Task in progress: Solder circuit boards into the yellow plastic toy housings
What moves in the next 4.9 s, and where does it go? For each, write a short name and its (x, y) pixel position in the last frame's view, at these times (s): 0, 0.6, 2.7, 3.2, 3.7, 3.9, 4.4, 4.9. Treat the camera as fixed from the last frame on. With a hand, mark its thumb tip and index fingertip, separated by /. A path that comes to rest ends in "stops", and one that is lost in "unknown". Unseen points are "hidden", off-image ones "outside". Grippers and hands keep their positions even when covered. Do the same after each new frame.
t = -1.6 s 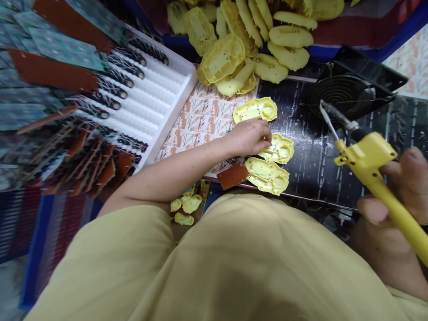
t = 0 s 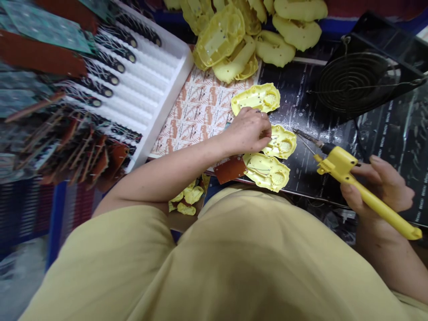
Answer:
yellow soldering gun: (349, 176) (334, 183) hidden hidden (320, 113) (290, 88) (348, 140) (334, 156)
green circuit board with wires: hidden hidden outside outside (104, 33) (181, 87) (236, 100) (236, 104)
yellow toy housing: (255, 99) (255, 99) (255, 99) (255, 99) (255, 99) (267, 111) (282, 122) (282, 122)
left hand: (266, 138)/(265, 141) (264, 137)/(268, 140) (96, 23)/(94, 30) (106, 51)/(115, 51) outside (207, 69)/(192, 60) (265, 116)/(272, 118) (269, 116)/(272, 118)
right hand: (328, 180)/(354, 162) (323, 185)/(341, 173) unknown

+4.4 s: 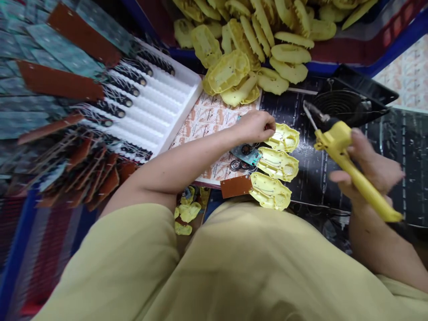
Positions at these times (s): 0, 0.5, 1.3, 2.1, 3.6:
yellow soldering gun: (342, 153) (330, 166) (324, 164) (336, 162) (316, 172)
right hand: (325, 162)/(340, 134) (323, 168)/(328, 164) (313, 170)/(319, 172) (325, 168)/(341, 151) (306, 175)/(315, 179)

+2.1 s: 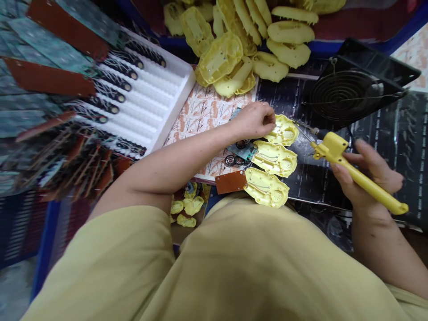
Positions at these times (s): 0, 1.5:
yellow soldering gun: (340, 157) (316, 168)
right hand: (327, 164)/(345, 144) (305, 171)/(314, 176)

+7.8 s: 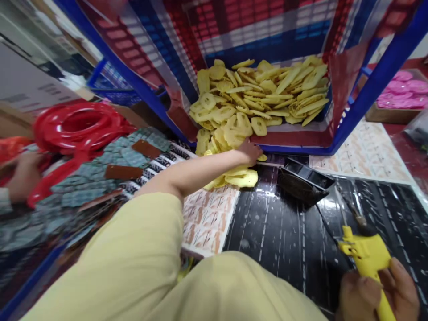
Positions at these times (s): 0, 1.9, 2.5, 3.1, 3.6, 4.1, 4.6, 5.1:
yellow soldering gun: (369, 266) hidden (279, 247) (280, 250) (287, 242) (289, 246) (279, 245) (285, 242)
yellow toy housing: hidden (244, 246) (253, 243) (249, 247) (251, 252) stops
yellow toy housing: hidden hidden (236, 175) (244, 220) (245, 224) stops
yellow toy housing: hidden hidden hidden hidden (220, 169) (247, 193) (251, 196) (244, 198)
bunch of yellow toy housings: (239, 147) (219, 165) stops
left hand: (254, 162)/(259, 156) (223, 225)/(241, 228) (235, 176)/(249, 165) (249, 219)/(257, 201) (218, 172)/(225, 162) (250, 186)/(256, 175) (257, 218)/(265, 197) (140, 191)/(148, 190)

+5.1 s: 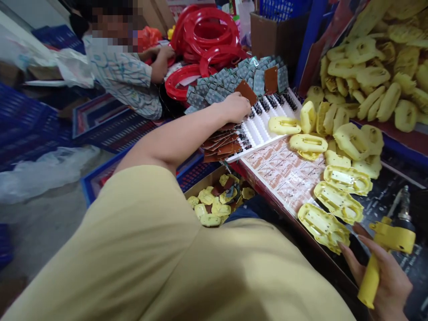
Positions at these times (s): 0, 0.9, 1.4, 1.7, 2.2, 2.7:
yellow soldering gun: (385, 246) (401, 280) (382, 308) outside (358, 305) outside
left hand: (246, 116)/(248, 119) (322, 216)/(322, 218) (315, 212)/(316, 216) stops
right hand: (340, 240)/(362, 230) (349, 257)/(357, 257) unknown

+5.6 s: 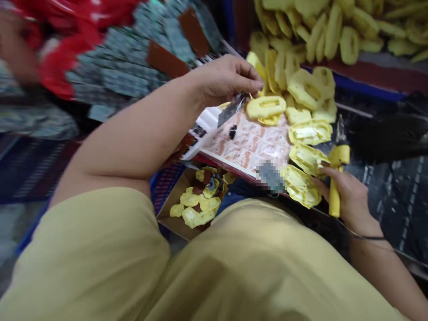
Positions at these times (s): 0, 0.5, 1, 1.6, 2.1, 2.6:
yellow soldering gun: (336, 169) (403, 211) (366, 205) (366, 202) (378, 205) (379, 208)
yellow toy housing: (310, 160) (318, 165) stops
green circuit board with wires: (229, 111) (259, 125) (281, 136) (281, 137) (281, 136) (292, 146)
left hand: (265, 92)/(258, 93) (305, 156)/(307, 160) (305, 156)/(307, 160) (305, 157)/(305, 161) (305, 156)/(305, 161) (293, 139)/(296, 144)
right hand: (317, 179)/(318, 174) (375, 216)/(415, 196) (351, 206)/(363, 213) (352, 202)/(365, 209) (364, 204)/(374, 201) (364, 209)/(389, 200)

